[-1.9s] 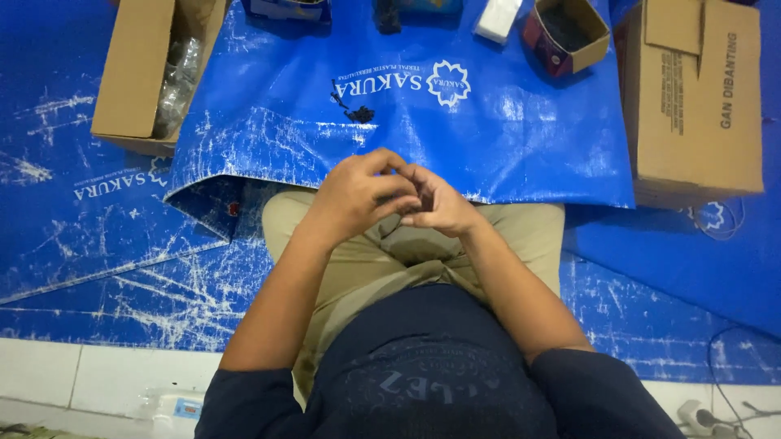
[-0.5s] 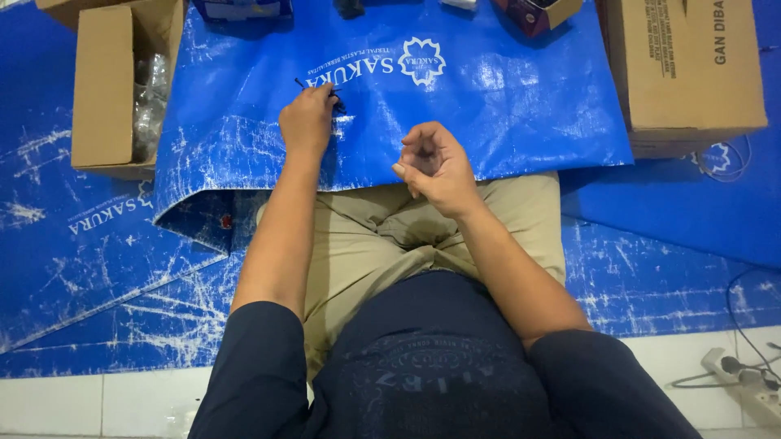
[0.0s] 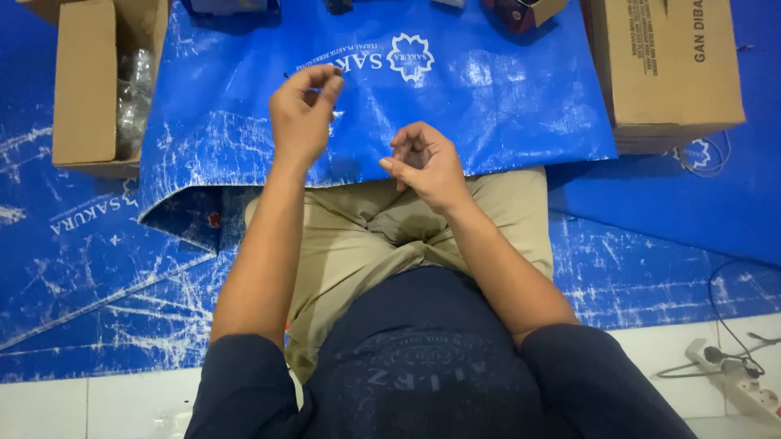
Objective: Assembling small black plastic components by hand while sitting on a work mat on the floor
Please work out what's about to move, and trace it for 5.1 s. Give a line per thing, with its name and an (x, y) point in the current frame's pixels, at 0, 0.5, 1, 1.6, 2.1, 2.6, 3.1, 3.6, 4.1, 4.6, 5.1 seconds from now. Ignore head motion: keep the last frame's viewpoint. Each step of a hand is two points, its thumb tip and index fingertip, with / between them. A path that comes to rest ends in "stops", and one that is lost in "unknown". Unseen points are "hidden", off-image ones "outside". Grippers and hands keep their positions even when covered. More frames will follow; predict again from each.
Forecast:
small clear plastic bag of black parts: (412, 157) (412, 158) (414, 158) (409, 165) (413, 162) (418, 162) (419, 159) (421, 158) (424, 158) (403, 139) (412, 133)
pinch of small black plastic parts: (337, 73) (410, 140) hidden hidden hidden hidden hidden hidden hidden hidden hidden
pinch of small black plastic parts: hidden hidden hidden hidden hidden (314, 98) (402, 111) (423, 146) hidden hidden hidden
left hand: (340, 82)/(335, 70) (406, 136)/(417, 132) (414, 148)/(427, 118) (407, 152)/(407, 145) (317, 108)/(313, 98) (310, 95)/(310, 90) (393, 116)/(400, 107) (405, 131)/(427, 129) (418, 142)/(425, 136) (404, 121)/(400, 106) (412, 147)/(405, 120)
right hand: (386, 163)/(395, 143) (384, 166)/(391, 149) (385, 167)/(394, 151) (384, 177)/(378, 158) (386, 171)/(392, 144) (389, 176)/(399, 142) (392, 167)/(400, 141) (390, 164)/(396, 145) (393, 165)/(398, 143) (410, 152)/(414, 119) (419, 146)/(430, 124)

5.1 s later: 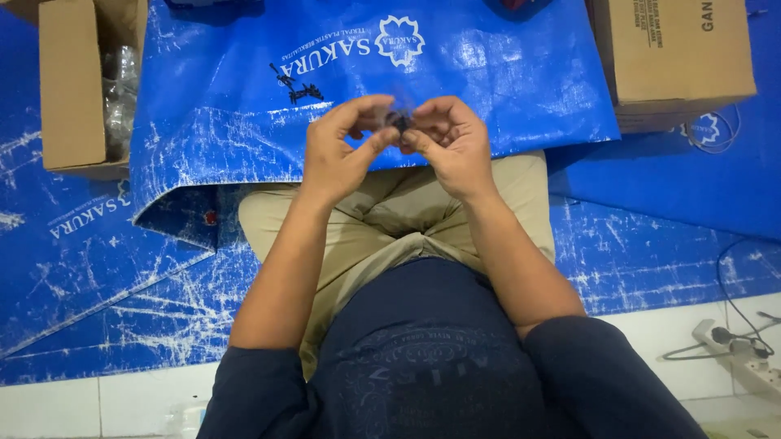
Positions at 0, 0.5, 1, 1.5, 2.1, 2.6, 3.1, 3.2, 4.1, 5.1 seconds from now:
small clear plastic bag of black parts: (399, 121) (381, 129) (391, 160) (382, 158) (381, 150) (379, 152) (379, 149) (383, 146) (386, 154) (386, 164)
left hand: (400, 136)/(391, 108) (385, 147)/(370, 111) (391, 165)/(387, 152) (379, 164)/(377, 164) (373, 152)/(380, 157) (374, 147)/(382, 132) (386, 154)/(385, 133) (389, 156)/(381, 139) (381, 157)/(379, 148) (387, 159)/(367, 123)
right hand: (408, 134)/(418, 110) (391, 148)/(394, 123) (390, 167)/(392, 151) (392, 170)/(389, 160) (391, 163)/(394, 144) (389, 164)/(395, 136) (393, 154)/(395, 132) (395, 152)/(397, 128) (390, 157)/(388, 127) (393, 160)/(387, 136)

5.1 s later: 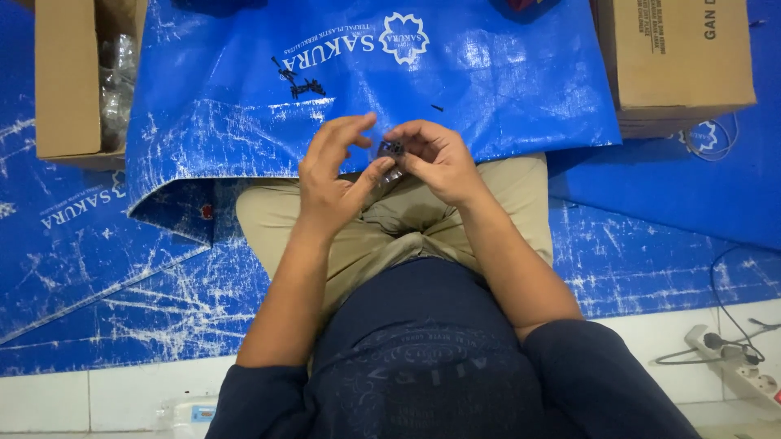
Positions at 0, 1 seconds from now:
left hand: (392, 155)/(374, 118) (406, 164)/(397, 159)
right hand: (397, 156)/(391, 131) (377, 182)/(370, 143)

